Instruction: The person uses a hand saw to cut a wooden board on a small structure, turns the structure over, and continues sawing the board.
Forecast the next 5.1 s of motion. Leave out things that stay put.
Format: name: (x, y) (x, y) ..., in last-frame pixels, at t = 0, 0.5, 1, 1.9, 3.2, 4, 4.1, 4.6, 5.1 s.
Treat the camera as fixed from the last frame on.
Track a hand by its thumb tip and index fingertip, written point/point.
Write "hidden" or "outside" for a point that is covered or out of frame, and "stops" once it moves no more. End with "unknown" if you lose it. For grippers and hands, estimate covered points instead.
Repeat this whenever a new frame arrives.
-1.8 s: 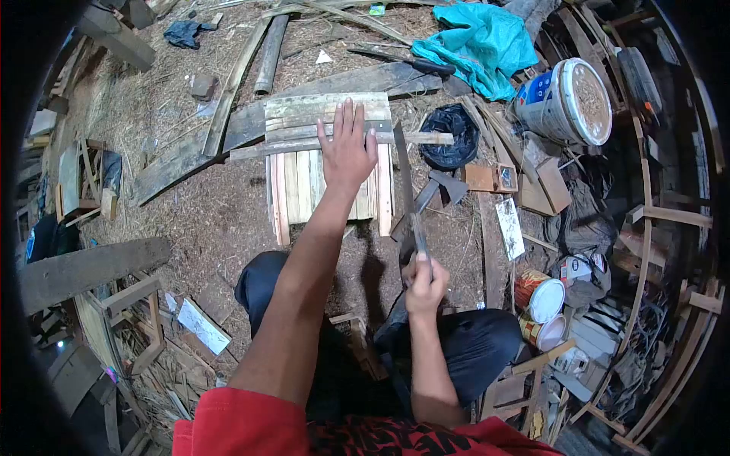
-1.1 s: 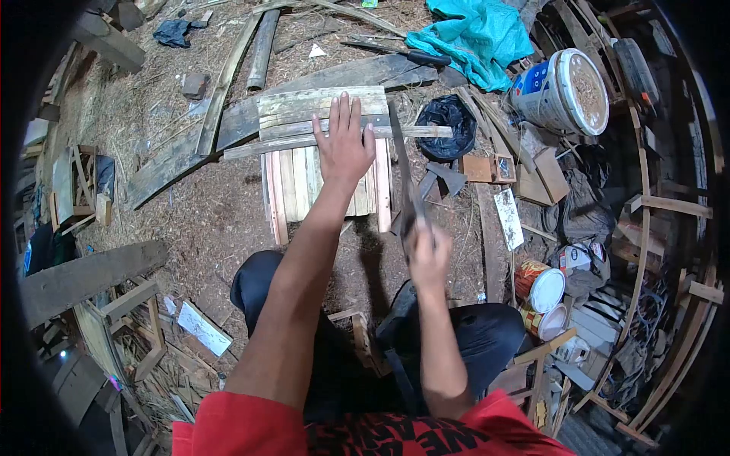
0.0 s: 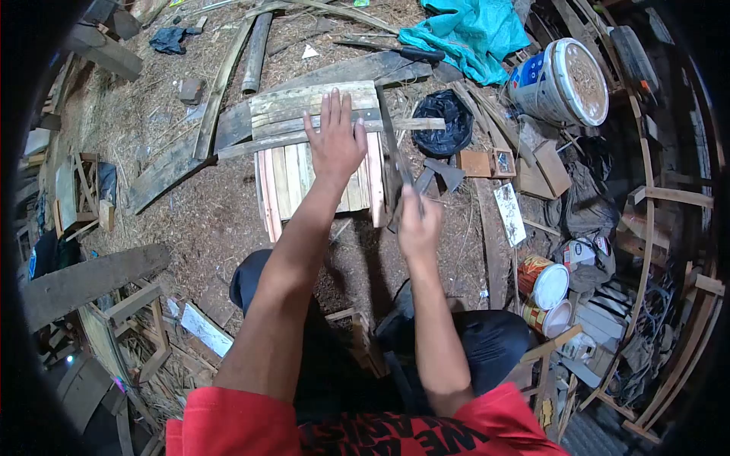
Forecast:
hand saw: (398, 160) (401, 193) (398, 173) (392, 144) (457, 135) (443, 139) (423, 137) (461, 103) (451, 135)
short wooden board end piece: (420, 123) (420, 123) (420, 123) (420, 123) (420, 123) (400, 134) (390, 139) (414, 105) hidden
right hand: (409, 184)/(401, 210) (413, 239)/(408, 265) (413, 219)/(405, 243) (406, 187)/(400, 213) (444, 186)/(439, 199) (407, 123)/(410, 135) (394, 125)/(401, 138) (430, 112)/(437, 123) (424, 167)/(431, 166)

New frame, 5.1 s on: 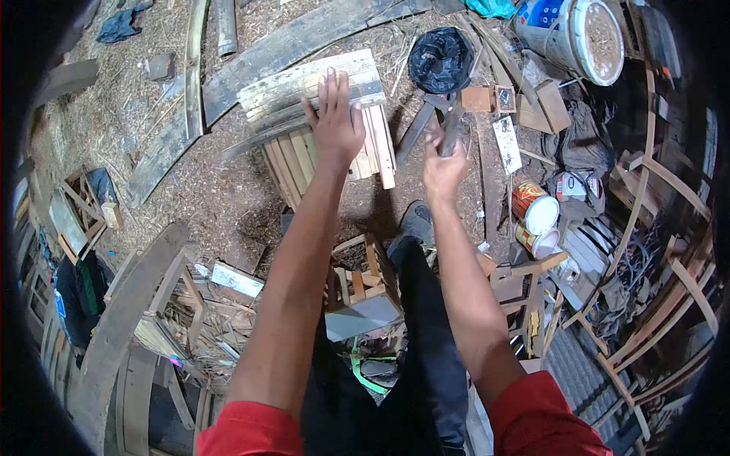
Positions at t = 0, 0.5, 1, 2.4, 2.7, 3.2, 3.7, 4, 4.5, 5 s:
hand saw: (457, 105) (400, 135) (397, 144) (402, 103) (420, 155) (439, 114) (462, 49) (446, 59) (438, 42) (390, 11)
small slatted wooden structure: (319, 123) (310, 125) (323, 129) (271, 141) (296, 135) (343, 109) (338, 114) (339, 113) (322, 119) (258, 59)
left hand: (356, 106)/(344, 72) (291, 188)/(291, 156) (255, 153)/(251, 144) (324, 160)/(331, 155) (360, 168)/(367, 157) (263, 167)/(267, 168) (280, 127)/(280, 134) (270, 127)/(279, 126) (262, 132)/(269, 138) (215, 72)/(176, 79)
right hand: (430, 137)/(436, 134) (352, 184)/(375, 189) (360, 187)/(375, 190) (380, 127)/(382, 121) (403, 170)/(402, 163) (416, 128)/(418, 120) (432, 76)/(440, 79) (429, 73)/(434, 75) (423, 73)/(420, 73) (368, 30)/(371, 31)

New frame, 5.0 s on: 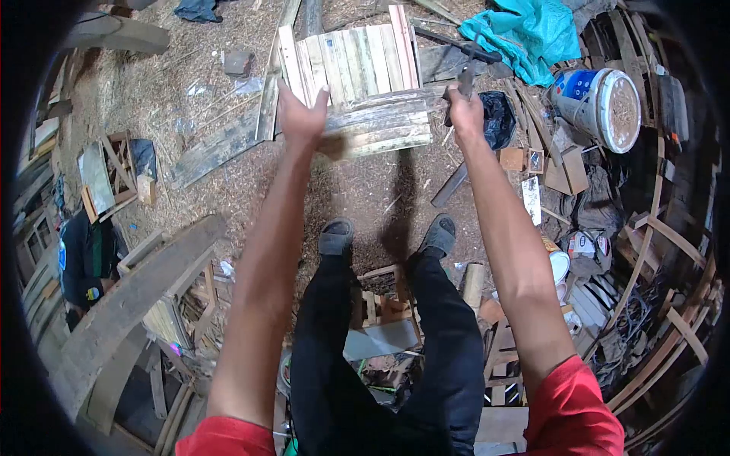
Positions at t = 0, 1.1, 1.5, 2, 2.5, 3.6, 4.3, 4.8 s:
hand saw: (468, 78) (468, 103) (471, 177) (453, 197) (433, 179) (448, 199) (449, 189) (456, 207)
small slatted wooden structure: (356, 89) (369, 109) (375, 143) (373, 119) (369, 111) (379, 145) (379, 155) (400, 169)
left hand: (325, 88)/(281, 80) (399, 133)/(397, 111) (411, 200)/(417, 155) (413, 177)/(414, 119) (418, 167)/(411, 106) (415, 196)/(418, 156) (333, 170)/(329, 162) (357, 184)/(342, 170)
right hand: (449, 89)/(449, 90) (452, 116)/(453, 118) (460, 186)/(461, 183) (447, 231)/(442, 235) (426, 221)/(424, 232) (441, 224)/(435, 235) (434, 192)/(434, 188) (440, 207)/(443, 201)

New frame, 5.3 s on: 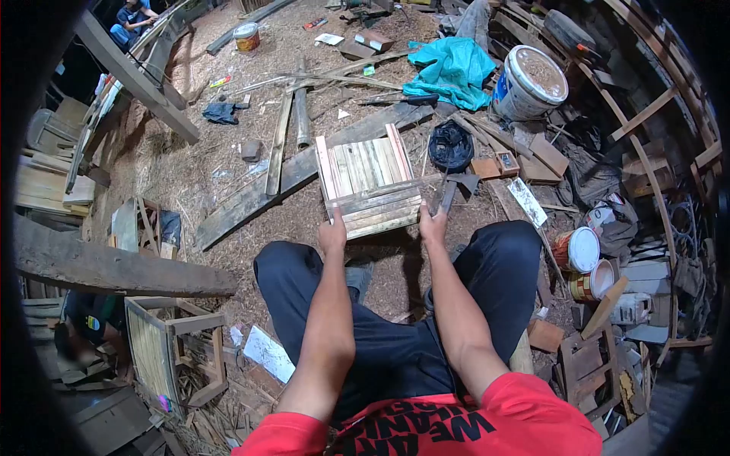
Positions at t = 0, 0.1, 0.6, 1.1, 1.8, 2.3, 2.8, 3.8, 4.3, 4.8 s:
hand saw: (439, 192) (439, 193) (432, 204) (442, 194) (476, 198) (445, 190) (447, 190) (449, 191) (446, 203) (445, 188)
small slatted wooden structure: (370, 185) (371, 184) (367, 184) (372, 184) (395, 168) stops
left hand: (337, 205)/(333, 226) (339, 205)/(335, 228) (331, 196)/(325, 216) (346, 195)/(341, 203) (405, 185)/(387, 164) (421, 181)/(408, 159) (421, 181)/(408, 159) (421, 180)/(407, 159) (421, 182)/(412, 162) (422, 178)/(417, 160)
right hand: (423, 200)/(427, 202) (426, 199)/(430, 202) (415, 205)/(422, 205) (417, 204)/(423, 206) (458, 204)/(461, 204) (442, 222)/(443, 240) (450, 223)/(451, 236) (447, 221)/(448, 235) (445, 237)/(447, 251) (445, 224)/(447, 236)

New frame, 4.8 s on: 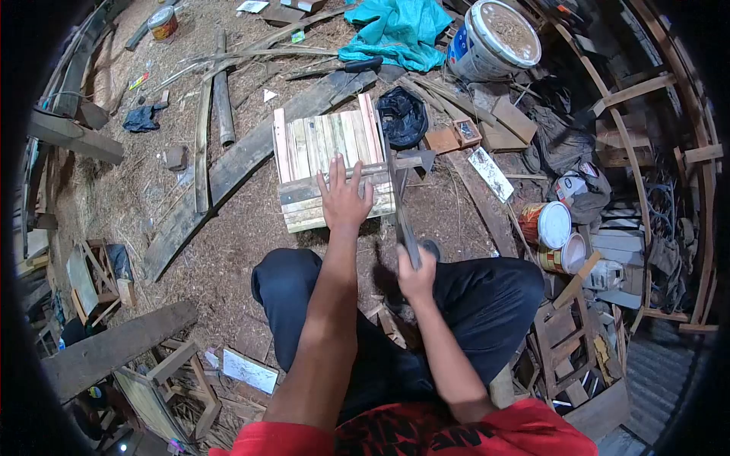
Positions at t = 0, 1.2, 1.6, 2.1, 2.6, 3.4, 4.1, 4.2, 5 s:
hand saw: (397, 199) (400, 207) (396, 187) (399, 183) (398, 191) (400, 199) (397, 186) (401, 214) (405, 217)
left hand: (367, 181)/(359, 159) (368, 186)/(359, 163) (368, 185)/(359, 163) (376, 156)/(358, 133) (373, 153)/(358, 128) (367, 157)/(357, 131) unknown
right hand: (400, 247)/(404, 258) (400, 245)/(404, 259) (398, 222)/(401, 240) (405, 220)/(399, 238) (406, 237)/(405, 255) (405, 238)/(404, 254) (404, 228)/(401, 242) (410, 255)/(408, 273) (410, 257)/(408, 277)

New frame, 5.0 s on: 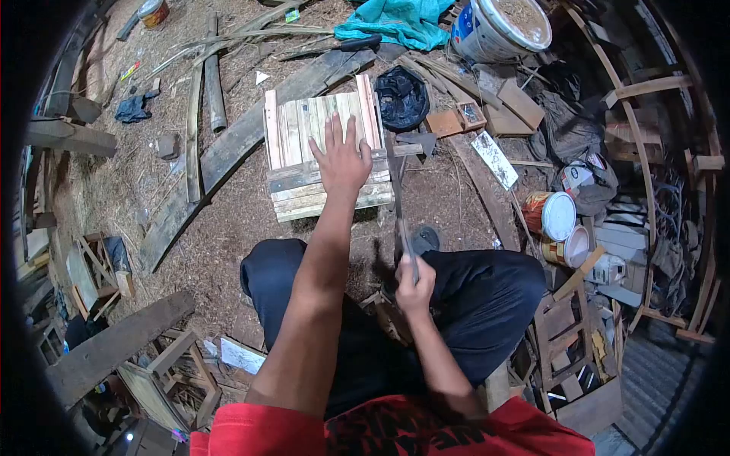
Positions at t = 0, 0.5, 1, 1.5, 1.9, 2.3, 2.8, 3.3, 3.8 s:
hand saw: (400, 211) (395, 182) (396, 193) (401, 211) (403, 215) (398, 195) (394, 172) (400, 216) (397, 188)
right hand: (405, 255)/(403, 275) (399, 221)/(397, 239) (399, 232)/(398, 247) (409, 249)/(404, 271) (409, 252)/(404, 273) (406, 230)/(404, 249) (402, 213)/(399, 234) (406, 260)/(403, 274) (405, 223)/(402, 244)

